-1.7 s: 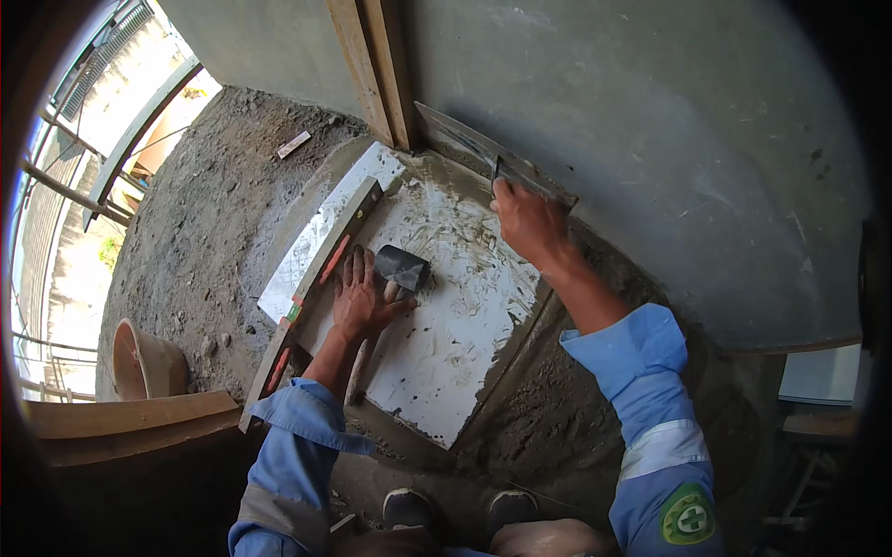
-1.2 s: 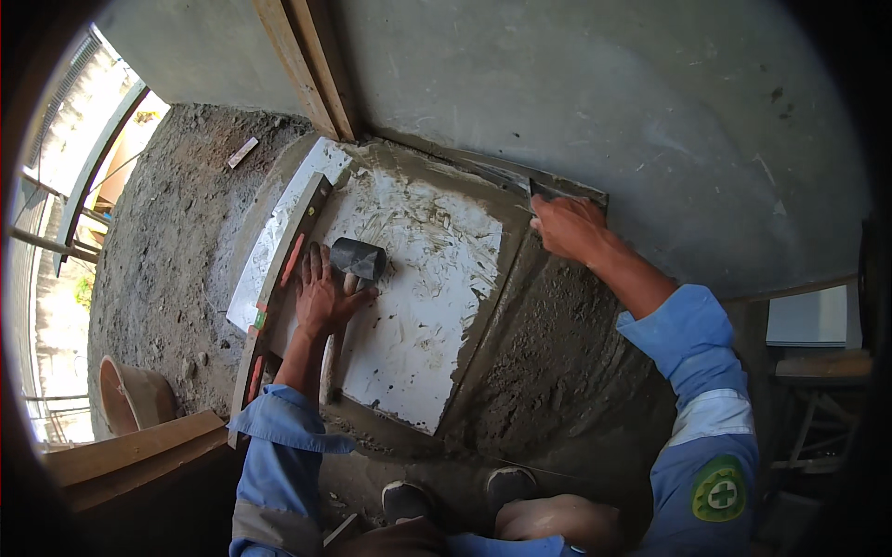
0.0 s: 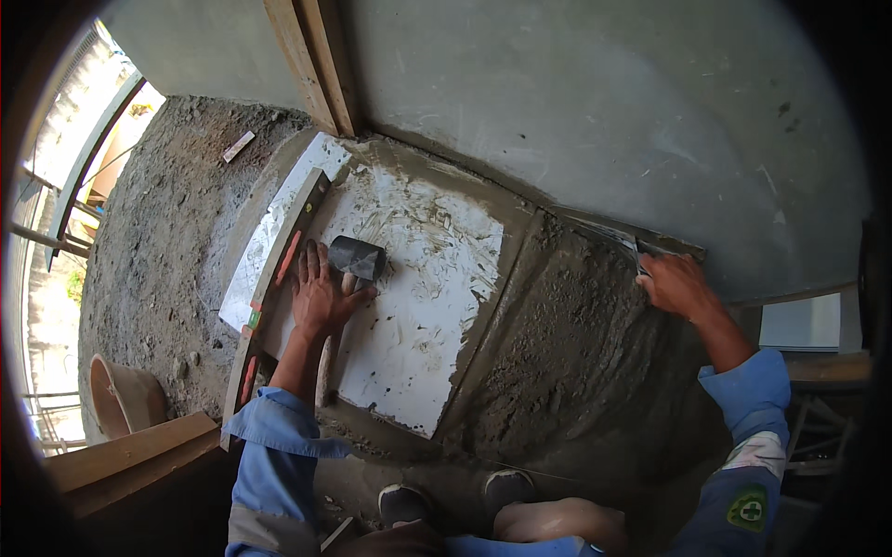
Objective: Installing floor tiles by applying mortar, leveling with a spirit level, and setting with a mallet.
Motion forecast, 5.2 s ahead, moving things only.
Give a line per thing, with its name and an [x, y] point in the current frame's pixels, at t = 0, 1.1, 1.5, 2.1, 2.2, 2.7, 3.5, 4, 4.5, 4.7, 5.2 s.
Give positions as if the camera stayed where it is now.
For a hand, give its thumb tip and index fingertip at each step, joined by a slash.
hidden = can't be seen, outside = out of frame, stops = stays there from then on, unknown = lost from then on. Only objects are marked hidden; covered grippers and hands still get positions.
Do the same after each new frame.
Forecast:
steel finishing trowel: [630, 242] [413, 214] [513, 286] [547, 280] [548, 292] [561, 291] [656, 394] [644, 372] [662, 369] [688, 366] [369, 386]
spirit level with orange grips: [256, 317] [256, 317] [256, 317] [256, 317] [256, 317] [256, 317] [256, 317] [256, 317] [256, 317] [256, 317] [274, 281]
black rubber mallet with wooden handle: [347, 287] [347, 287] [347, 287] [347, 287] [347, 287] [347, 287] [345, 294] [369, 277] [375, 288] stops
right hand: [640, 279]/[646, 269] [443, 206]/[436, 229] [548, 310]/[531, 324] [557, 286]/[547, 301] [560, 306]/[549, 320] [564, 305]/[552, 317] [653, 408]/[651, 414] [642, 390]/[643, 389] [668, 365]/[670, 372] [657, 376]/[658, 376] [399, 431]/[417, 408]

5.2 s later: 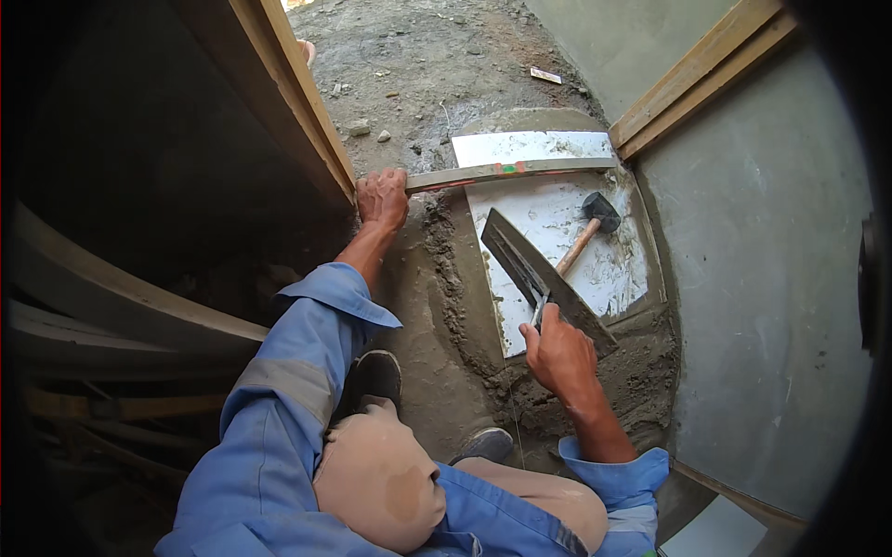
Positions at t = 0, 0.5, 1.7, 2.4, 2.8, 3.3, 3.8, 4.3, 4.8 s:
steel finishing trowel: [544, 283] [565, 156] [555, 406] [499, 202] [538, 369] [583, 419] [620, 513] [602, 495] [613, 488]
spirit level with orange grips: [509, 170] [562, 201] [427, 137] [434, 141] [427, 145] [457, 144] [496, 119] [563, 155] [552, 158]
left hand: [403, 190]/[403, 184] [486, 263]/[481, 253] [400, 267]/[390, 257] [405, 264]/[397, 257] [406, 266]/[397, 261] [437, 261]/[428, 254] [477, 209]/[463, 207] [527, 229]/[511, 219] [493, 232]/[483, 218]
right hand: [530, 326]/[550, 325] [576, 222]/[605, 231] [552, 446]/[561, 443] [485, 246]/[484, 253] [536, 413]/[543, 411] [571, 467]/[584, 469] [621, 510]/[609, 517] [607, 497]/[599, 503] [625, 415]/[642, 419]

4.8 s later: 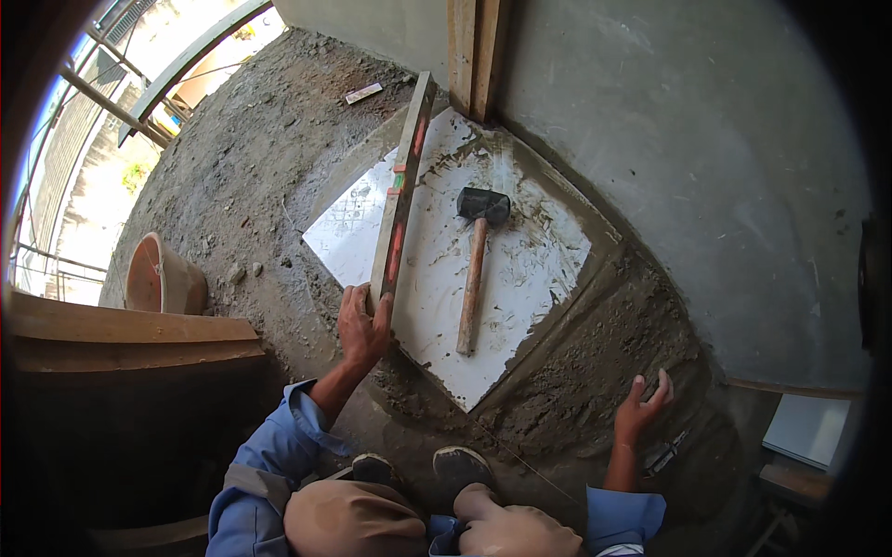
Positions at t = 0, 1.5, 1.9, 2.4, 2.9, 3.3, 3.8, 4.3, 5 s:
spirit level with orange grips: [400, 182] [437, 222] stops
black rubber mallet with wooden handle: [477, 248] [524, 314] [527, 313] [554, 275] [559, 207] [559, 212] [600, 209] [588, 213] [588, 218]
left hand: [387, 300]/[372, 291] [429, 345]/[438, 303] [498, 306]/[490, 259] [511, 291]/[501, 245] unknown
right hand: [641, 380]/[662, 372] [511, 340]/[530, 322] [518, 335]/[528, 320] [551, 303]/[565, 279] [561, 238]/[585, 217] [558, 237]/[579, 219] [575, 252]/[598, 236] [569, 266]/[588, 252] [578, 277]/[594, 265]

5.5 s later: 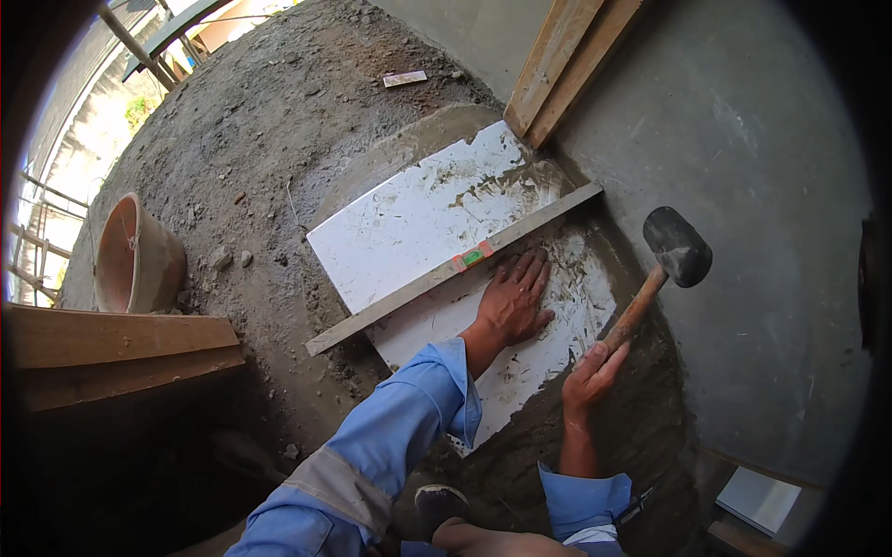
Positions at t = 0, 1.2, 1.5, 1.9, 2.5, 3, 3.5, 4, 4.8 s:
spirit level with orange grips: [472, 256] [472, 256] [472, 256] [472, 256] [473, 256] [431, 314] [468, 223] [377, 253] [430, 248]
black rubber mallet with wooden handle: [647, 292] [604, 299] [645, 315] [606, 281] [589, 288] [578, 310] [578, 310] [578, 310] [573, 297]
left hand: [549, 314]/[544, 262] [541, 310]/[536, 258] [546, 311]/[540, 258] [552, 311]/[544, 260] [475, 301]/[486, 259] [380, 329]/[378, 347] [415, 281]/[409, 302] [345, 297]/[322, 292] [408, 282]/[387, 272]
right hand: [589, 342]/[606, 332] [579, 355]/[590, 356] [596, 356]/[603, 356] [580, 349]/[593, 345] [574, 344]/[591, 331] [605, 329]/[613, 309] [388, 426]/[400, 366] [503, 342]/[543, 324] [515, 337]/[553, 317]

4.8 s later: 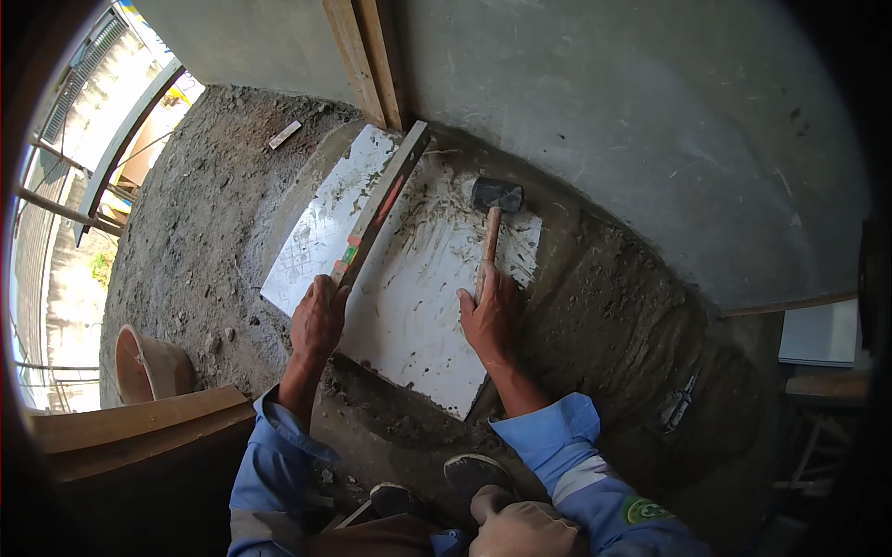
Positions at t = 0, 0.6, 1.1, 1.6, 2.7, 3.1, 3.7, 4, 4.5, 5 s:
spirit level with orange grips: [351, 255] [399, 261] [380, 252] [375, 249] stops
black rubber mallet with wooden handle: [492, 234] [557, 261] [541, 258] [505, 275] [501, 265] [550, 200] [551, 209] [493, 222] [592, 200] [557, 218]
left hand: [348, 290]/[330, 290] [387, 296]/[370, 293] [368, 289]/[353, 283] [365, 283]/[350, 279] [476, 281]/[452, 238] [481, 273]/[454, 229] stops
right hand: [465, 295]/[488, 260] [522, 300]/[553, 278] [508, 308]/[537, 280] [483, 325]/[510, 293] [501, 291]/[496, 293] [525, 253]/[543, 223] [520, 253]/[540, 222] [508, 253]/[530, 223] [539, 250]/[572, 221] [524, 269]/[546, 241]

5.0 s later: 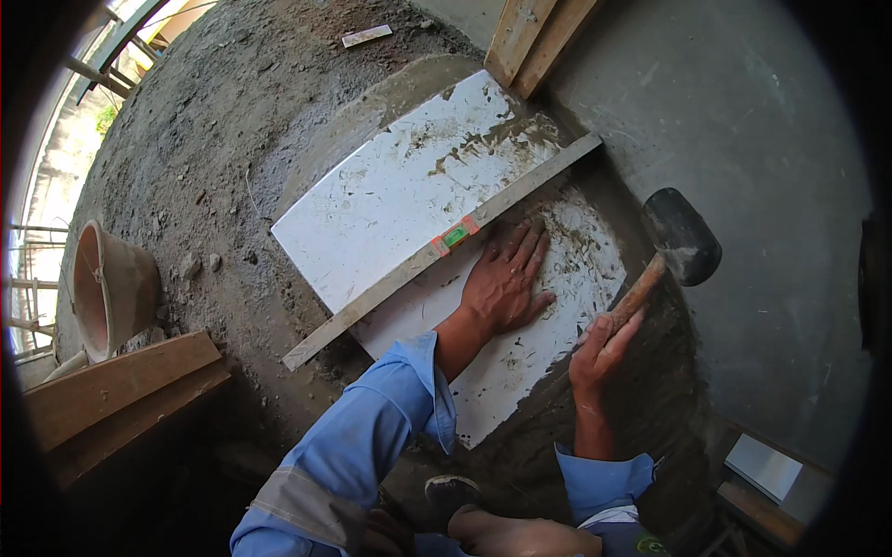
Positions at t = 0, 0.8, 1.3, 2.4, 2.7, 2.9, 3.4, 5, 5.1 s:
spirit level with orange grips: [454, 235] [454, 235] [454, 235] [454, 235] [454, 235] [454, 235] [454, 235] [438, 221] [439, 219]
black rubber mallet with wooden handle: [647, 283] [573, 267] [570, 265] [718, 317] [666, 285] [646, 257] [623, 245] [553, 281] [553, 282]
right hand: [592, 317]/[622, 296] [560, 321]/[573, 303] [555, 318]/[572, 298] [643, 319]/[652, 292] [612, 315]/[626, 295] [607, 315]/[615, 296] [600, 303]/[607, 294] [527, 335]/[526, 335] [526, 335]/[525, 336]

